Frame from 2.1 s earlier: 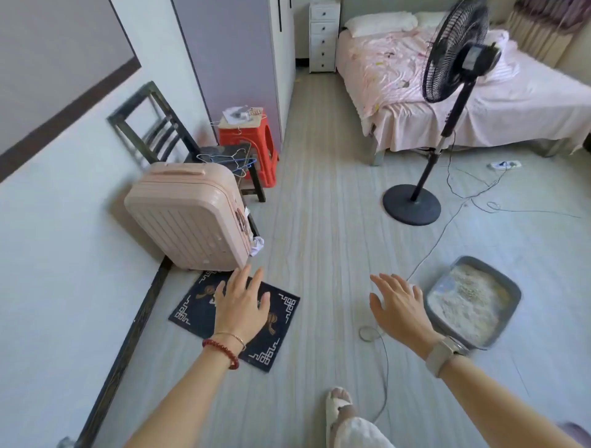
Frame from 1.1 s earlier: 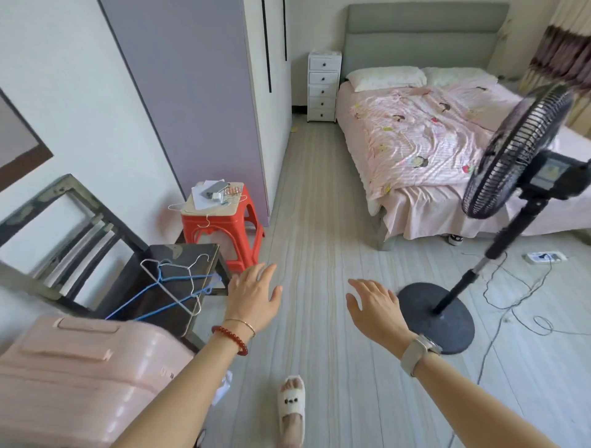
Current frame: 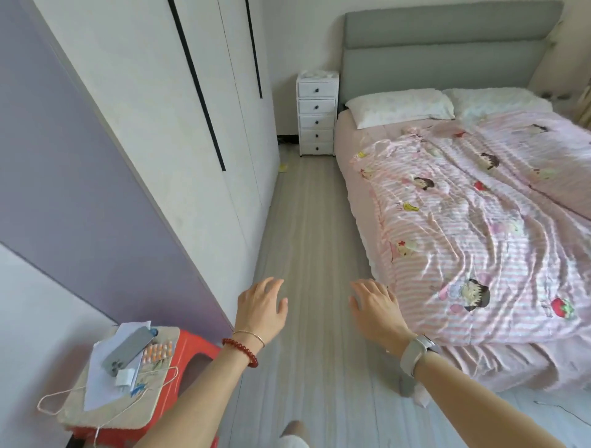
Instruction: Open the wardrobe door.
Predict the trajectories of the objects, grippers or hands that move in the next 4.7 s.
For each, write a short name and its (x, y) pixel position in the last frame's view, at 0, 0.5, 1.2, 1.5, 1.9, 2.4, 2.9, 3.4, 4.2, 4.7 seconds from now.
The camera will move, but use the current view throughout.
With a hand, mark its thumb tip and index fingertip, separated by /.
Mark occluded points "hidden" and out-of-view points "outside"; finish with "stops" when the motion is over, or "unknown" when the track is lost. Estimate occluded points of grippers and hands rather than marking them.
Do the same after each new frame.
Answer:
wardrobe door with long black handle: (159, 129) (159, 129) (159, 129) (159, 129) (29, 4) (91, 21) (207, 47) (236, 75) (237, 12) (237, 12)
plain wardrobe door without handle: (223, 120) (223, 120) (223, 120) (223, 120) (223, 120) (223, 120) (223, 120) (223, 120) (223, 120) outside
left hand: (283, 296)/(281, 277) (275, 171)/(274, 167) (261, 88)/(258, 89) (225, 36)/(217, 34) (182, 6)/(173, 6) (195, 19)/(201, 21) (265, 22)/(267, 28) (319, 36)/(307, 41) (220, 58)/(198, 44) (194, 32)/(164, 4)
right hand: (353, 295)/(350, 286) (314, 182)/(313, 184) (287, 96)/(281, 95) (245, 55)/(235, 54) (192, 23)/outside (213, 39)/(196, 31) (279, 73)/(265, 56) (308, 102)/(306, 92) (236, 57)/(216, 59) (218, 49)/(201, 23)

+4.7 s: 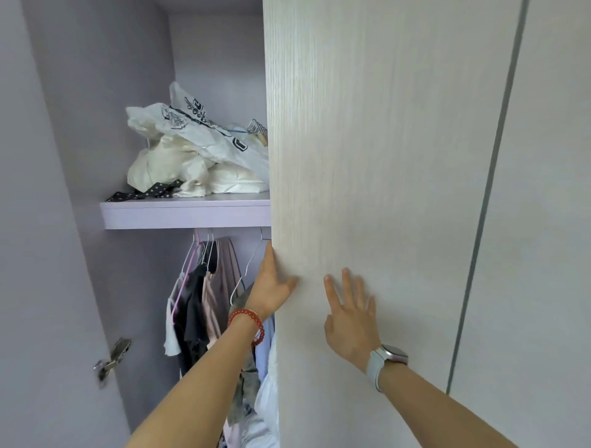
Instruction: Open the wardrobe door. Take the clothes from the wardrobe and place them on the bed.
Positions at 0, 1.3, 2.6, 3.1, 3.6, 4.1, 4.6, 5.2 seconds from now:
plain wardrobe door without handle: (379, 212) outside (513, 296) stops
beige trousers on wire hanger: hidden (435, 414) (388, 316) (382, 311) (364, 303) (377, 343) outside hidden
left hand: (298, 276)/(277, 238) outside (384, 279)/(387, 267) (377, 285)/(372, 280) (343, 287)/(339, 285) (398, 285)/(399, 260) outside unknown
right hand: (332, 311)/(329, 271) outside (404, 298)/(404, 284) (389, 278)/(388, 279) (398, 275)/(390, 278) (430, 341)/(426, 353) outside unknown

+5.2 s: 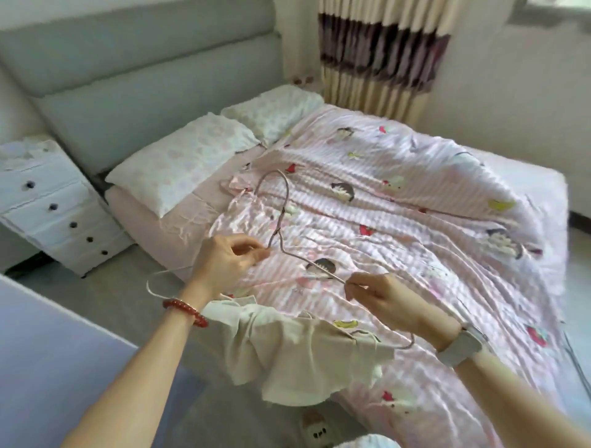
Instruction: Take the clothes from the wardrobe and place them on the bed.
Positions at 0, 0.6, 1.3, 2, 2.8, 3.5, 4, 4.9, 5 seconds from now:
beige trousers on wire hanger: (291, 351) (513, 299) (481, 296) (449, 297) stops
frayed denim jacket on white hanger: hidden hidden hidden hidden hidden hidden hidden (53, 416) (109, 383)
left hand: (269, 252)/(267, 252) (540, 173)/(531, 176) (485, 247)/(478, 234) (420, 225)/(419, 213) outside unknown
right hand: (347, 282)/(351, 300) outside (550, 248)/(556, 241) (462, 235)/(465, 224) outside unknown

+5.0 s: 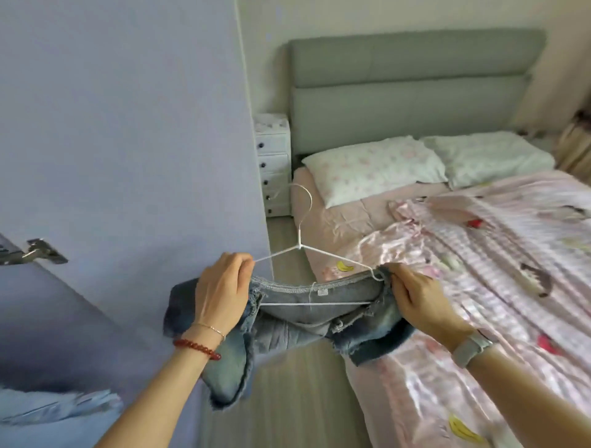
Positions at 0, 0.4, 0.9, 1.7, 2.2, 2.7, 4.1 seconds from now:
frayed denim jacket on white hanger: (291, 323) (473, 335) (573, 330) (519, 342) (510, 336) (510, 344) hidden
left hand: (251, 260)/(250, 267) (427, 234)/(418, 241) outside/(573, 240) (450, 300)/(429, 286) (448, 294)/(442, 279) (433, 325)/(442, 317) (8, 382)/(4, 361)
right hand: (389, 274)/(380, 268) (544, 314)/(534, 328) outside (544, 321)/(539, 301) (488, 292)/(484, 294) (481, 308)/(490, 317) (114, 332)/(102, 332)

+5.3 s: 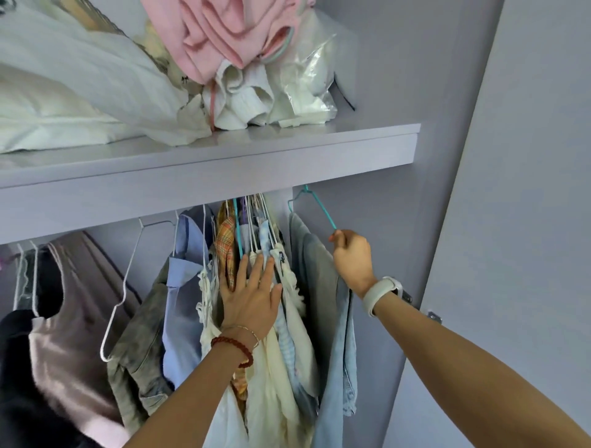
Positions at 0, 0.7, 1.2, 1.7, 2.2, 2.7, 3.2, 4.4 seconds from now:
light blue jeans on teal hanger: (328, 323) outside outside hidden hidden hidden hidden hidden
left hand: (277, 285)/(269, 268) (362, 313)/(346, 277) outside unknown
right hand: (343, 232)/(330, 239) (478, 411)/(471, 435) unknown

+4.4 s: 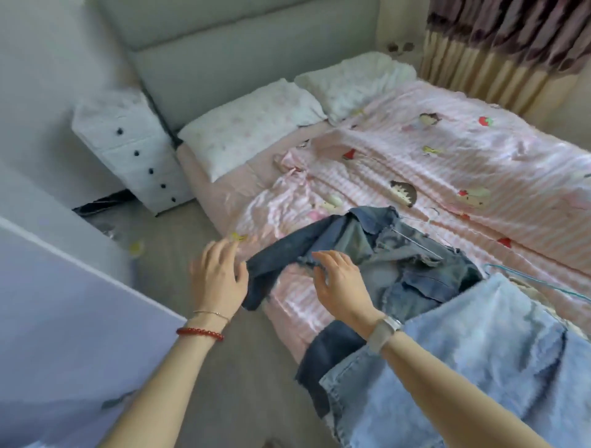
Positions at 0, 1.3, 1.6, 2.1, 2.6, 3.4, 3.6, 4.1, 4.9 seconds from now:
blue and cream crochet cardigan on hanger: hidden outside outside outside outside (152, 331) (249, 305) (379, 246) (377, 260)
right hand: (317, 267)/(312, 255) outside unknown

